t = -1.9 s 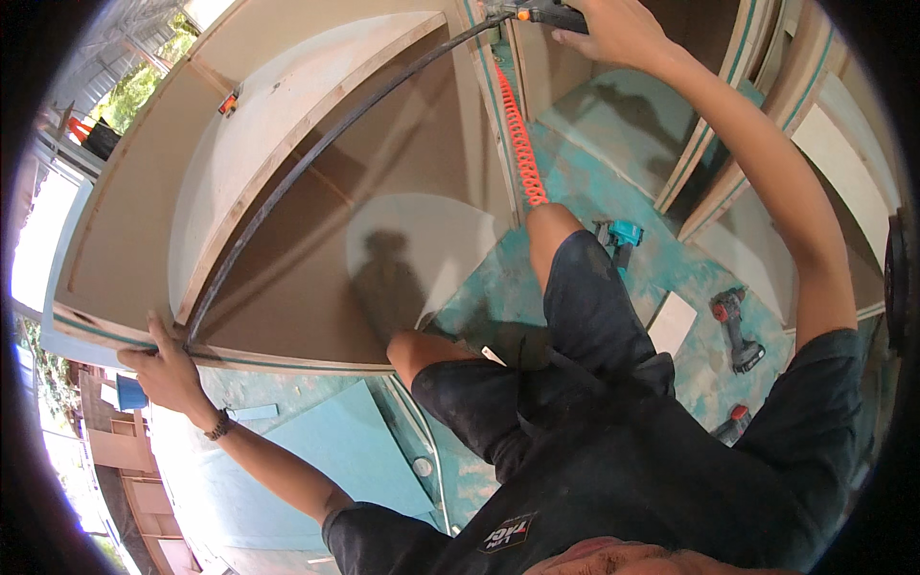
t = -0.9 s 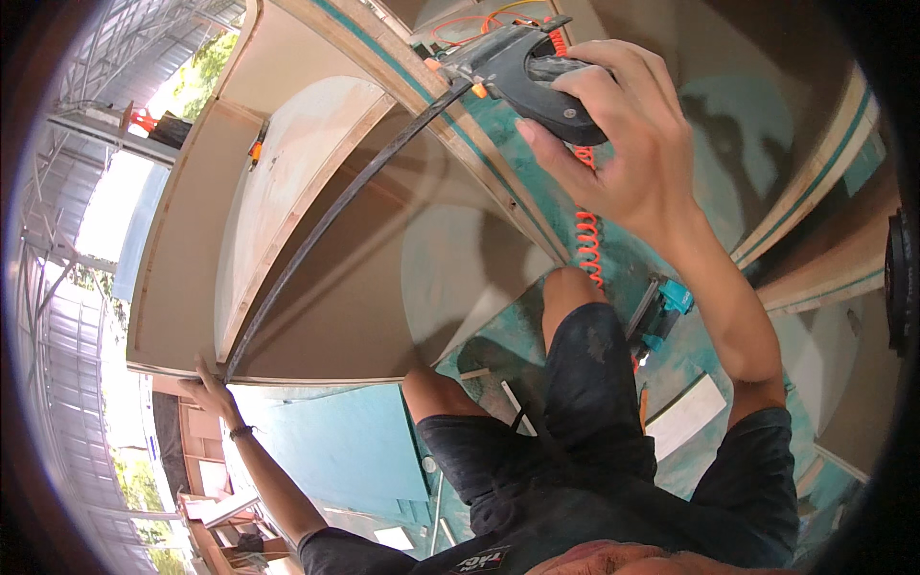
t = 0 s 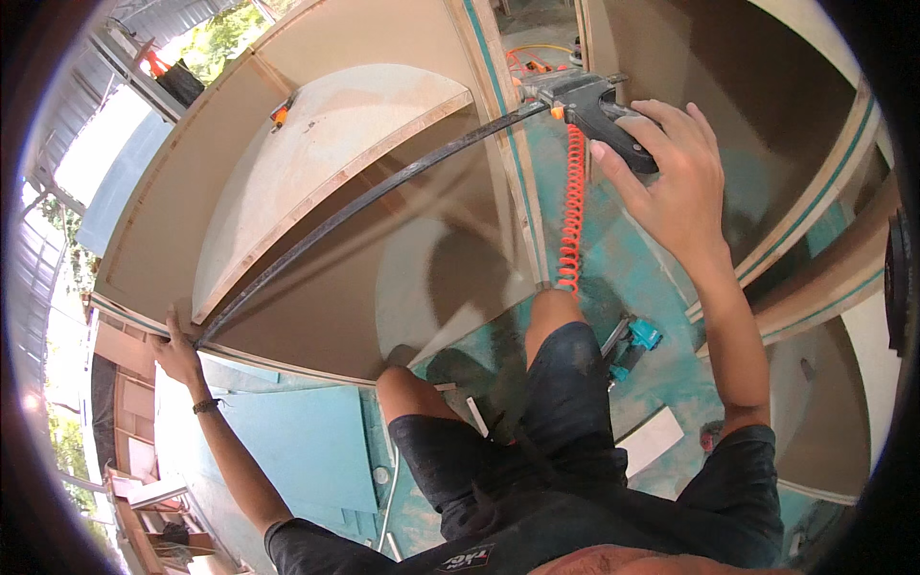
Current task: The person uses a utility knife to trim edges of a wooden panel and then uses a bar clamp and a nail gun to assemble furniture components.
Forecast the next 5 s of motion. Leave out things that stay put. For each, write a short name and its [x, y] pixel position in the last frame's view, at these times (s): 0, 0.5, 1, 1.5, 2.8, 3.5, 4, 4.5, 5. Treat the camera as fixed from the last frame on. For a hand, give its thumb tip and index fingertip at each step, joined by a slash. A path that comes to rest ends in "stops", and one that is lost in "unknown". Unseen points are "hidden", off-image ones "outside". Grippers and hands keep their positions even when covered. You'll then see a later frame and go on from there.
long black bar clamp with orange pads: [417, 167] [371, 197] [346, 215] [337, 212] [348, 190] [328, 207] stops
left hand: [169, 308]/[162, 315] [176, 305]/[163, 310] [180, 299]/[167, 309] [189, 298]/[195, 320] [182, 300]/[190, 328] [186, 299]/[190, 328] stops
right hand: [608, 149]/[632, 123] [585, 130]/[623, 120] [568, 116]/[633, 110] [569, 115]/[629, 96] [561, 87]/[624, 86] [603, 112]/[632, 99] [613, 115]/[633, 99] [609, 109]/[624, 97] [610, 103]/[627, 97]

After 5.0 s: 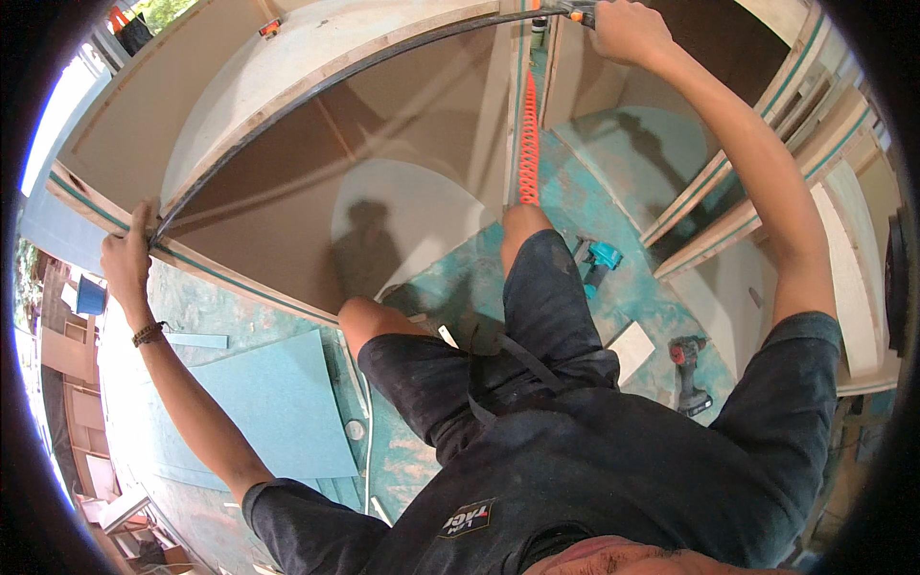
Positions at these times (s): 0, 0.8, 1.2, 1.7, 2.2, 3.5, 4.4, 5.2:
long black bar clamp with orange pads: [356, 68] [345, 72] [342, 75] [351, 71] [346, 75] [394, 53] [403, 49] [462, 39]
left hand: [145, 204]/[140, 246] [147, 200]/[137, 237] [149, 202]/[135, 237] [150, 202]/[132, 238] [154, 195]/[136, 229] [142, 204]/[135, 247] [137, 211]/[132, 247] [121, 232]/[128, 272]
right hand: [604, 31]/[614, 31] [603, 29]/[613, 29] [610, 36]/[621, 36] [605, 37]/[619, 33] [623, 33]/[627, 31] [595, 40]/[625, 42] [607, 42]/[630, 43] [662, 39]/[658, 30]

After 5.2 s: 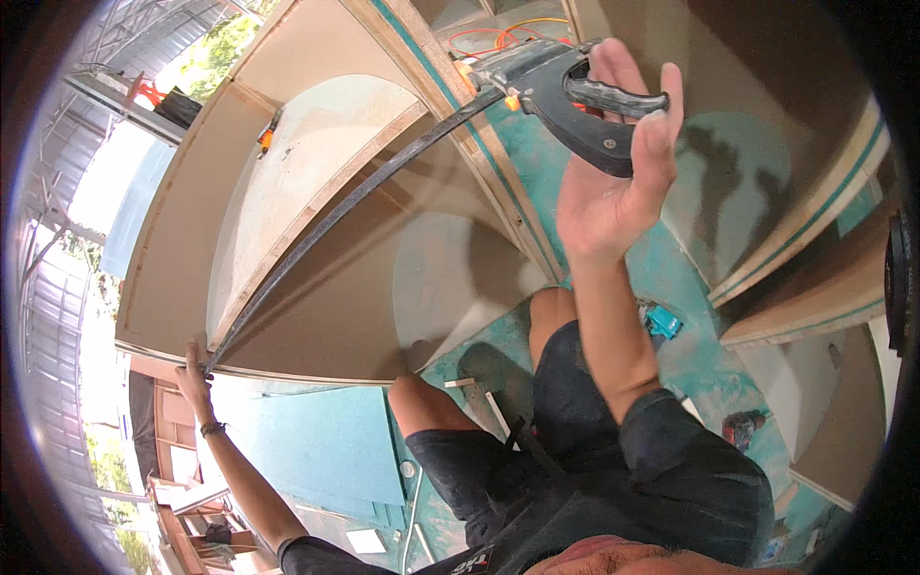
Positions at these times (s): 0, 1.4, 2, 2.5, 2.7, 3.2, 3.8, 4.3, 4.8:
long black bar clamp with orange pads: [405, 155] [401, 167] [399, 175] [397, 172] [395, 173] [398, 170] [399, 165] [394, 176] [420, 181]
right hand: [640, 113]/[654, 67] [680, 128]/[639, 129] [676, 132]/[650, 124] [669, 130]/[662, 95] [667, 132]/[656, 92] [679, 117]/[652, 108] [666, 121]/[653, 88] [689, 125]/[661, 114] [695, 154]/[670, 131]

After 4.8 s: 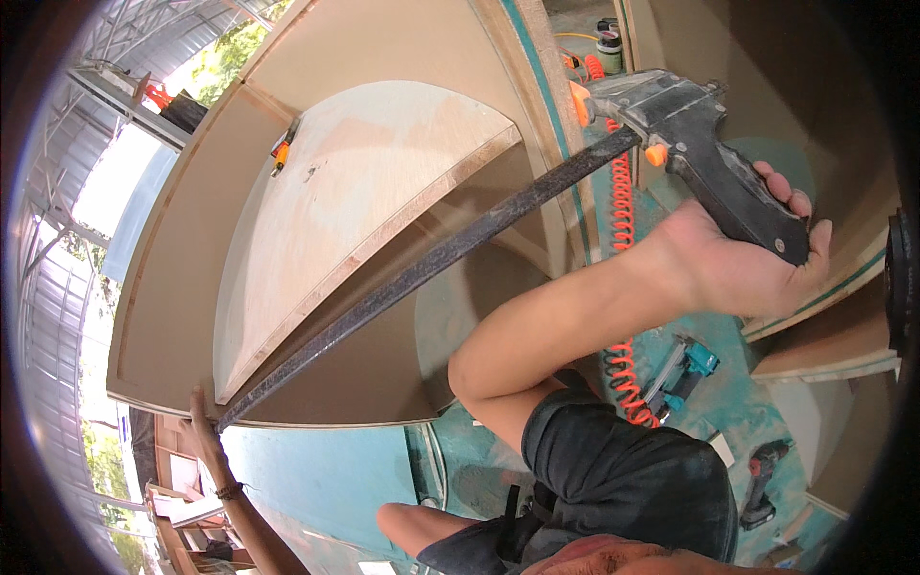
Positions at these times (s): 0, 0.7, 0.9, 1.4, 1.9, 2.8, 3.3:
long black bar clamp with orange pads: [496, 220] [495, 224] [483, 221] [469, 200] [458, 199] hidden hidden
left hand: [195, 391]/[195, 398] [196, 394]/[196, 405] [196, 391]/[196, 396] [196, 384]/[206, 402] [182, 391]/[187, 395] [535, 450]/[523, 445] [575, 482]/[572, 467]
right hand: [823, 241]/[802, 209] [813, 242]/[794, 220] [806, 239]/[783, 216] [790, 218]/[770, 182] [803, 228]/[781, 162] [583, 523]/[576, 506] [594, 563]/[588, 550]

